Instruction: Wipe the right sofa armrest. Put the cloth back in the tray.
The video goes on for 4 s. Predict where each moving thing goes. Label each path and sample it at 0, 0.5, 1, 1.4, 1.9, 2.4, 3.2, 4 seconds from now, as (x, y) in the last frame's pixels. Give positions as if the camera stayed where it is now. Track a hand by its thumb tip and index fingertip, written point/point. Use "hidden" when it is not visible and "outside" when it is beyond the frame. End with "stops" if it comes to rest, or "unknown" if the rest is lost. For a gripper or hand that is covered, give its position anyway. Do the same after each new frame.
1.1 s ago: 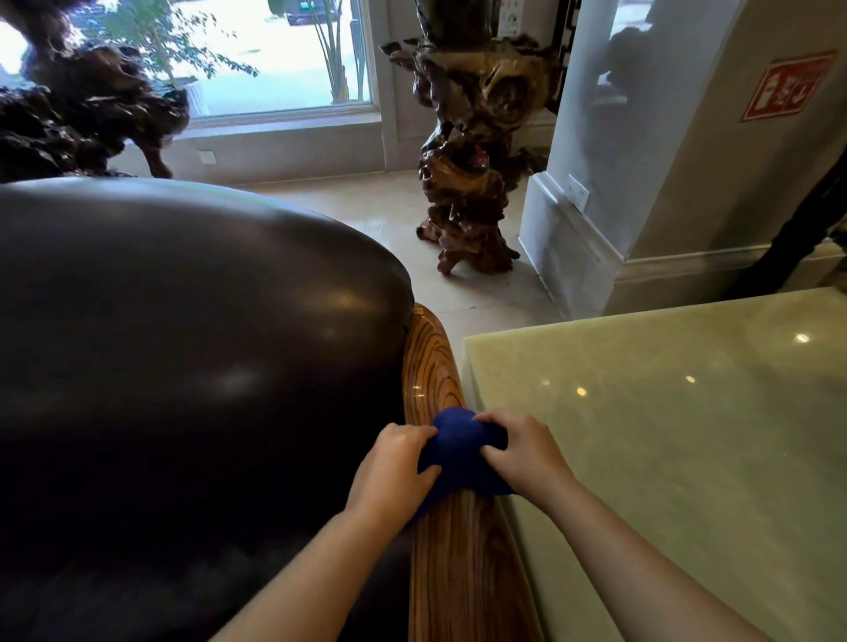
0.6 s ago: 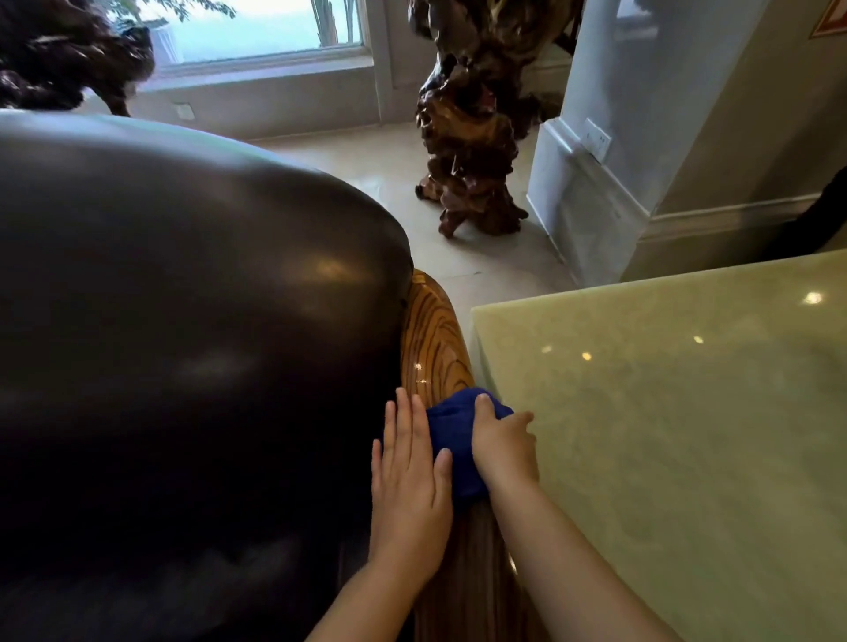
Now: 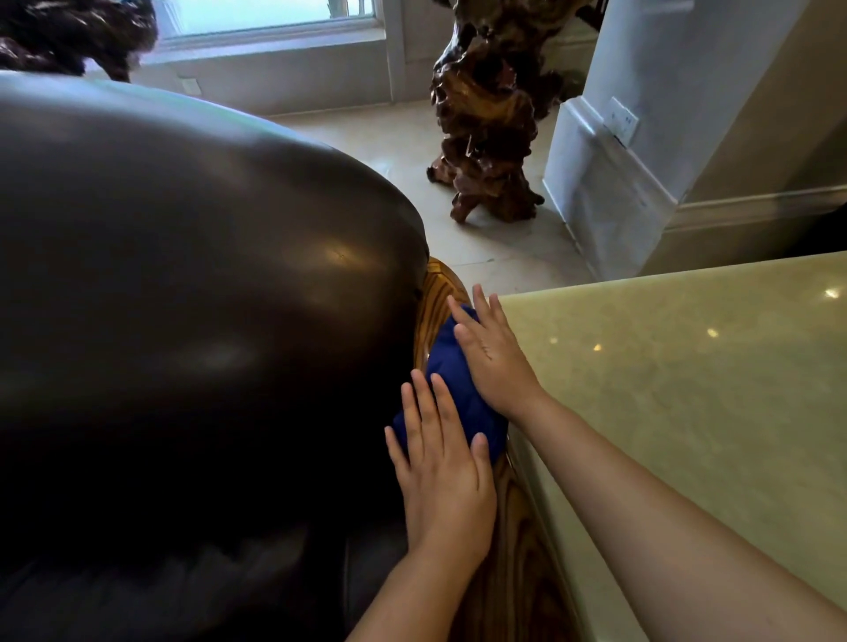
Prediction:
blue cloth: (458, 387) (459, 400) (481, 429) (471, 425) (492, 464) (467, 485) hidden hidden
left hand: (472, 425)/(429, 377) (484, 442)/(433, 397) (457, 429)/(461, 332) (448, 434)/(465, 353) (457, 465)/(467, 416) (369, 492)/(389, 396) unknown
right hand: (457, 321)/(449, 291) (439, 339)/(419, 322) (494, 402)/(499, 316) (473, 451)/(485, 361) (518, 458)/(501, 430) (537, 428)/(476, 358) unknown

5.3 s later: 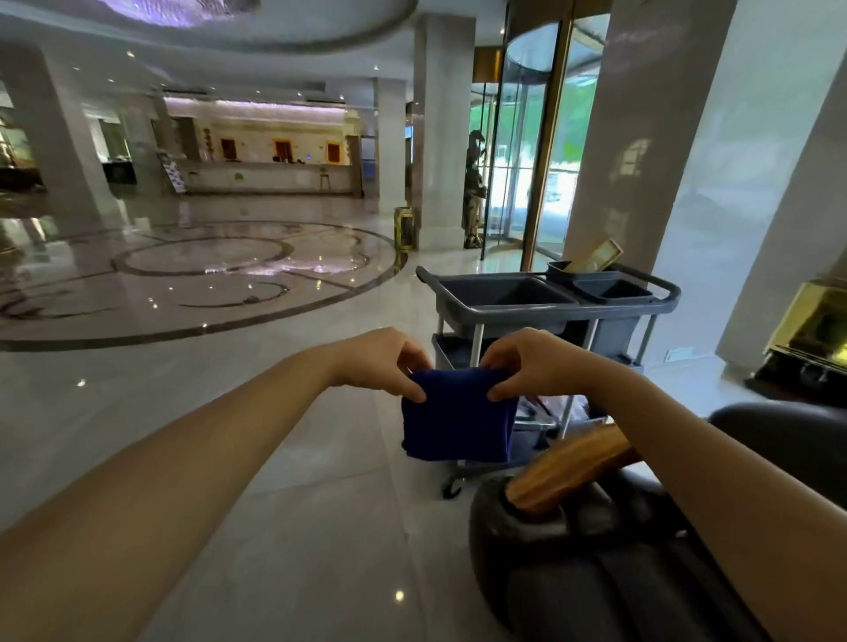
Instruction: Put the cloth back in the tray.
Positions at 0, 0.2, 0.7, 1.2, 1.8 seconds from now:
blue cloth: (458, 416) (438, 333) (425, 268) (452, 245) (480, 269)
left hand: (426, 396)/(438, 381) (414, 319)/(423, 309) (412, 257)/(419, 253) (444, 238)/(450, 234) (474, 262)/(481, 261)
right hand: (487, 396)/(477, 380) (461, 319)/(452, 307) (440, 258)/(438, 252) (464, 240)/(463, 235) (490, 266)/(492, 263)

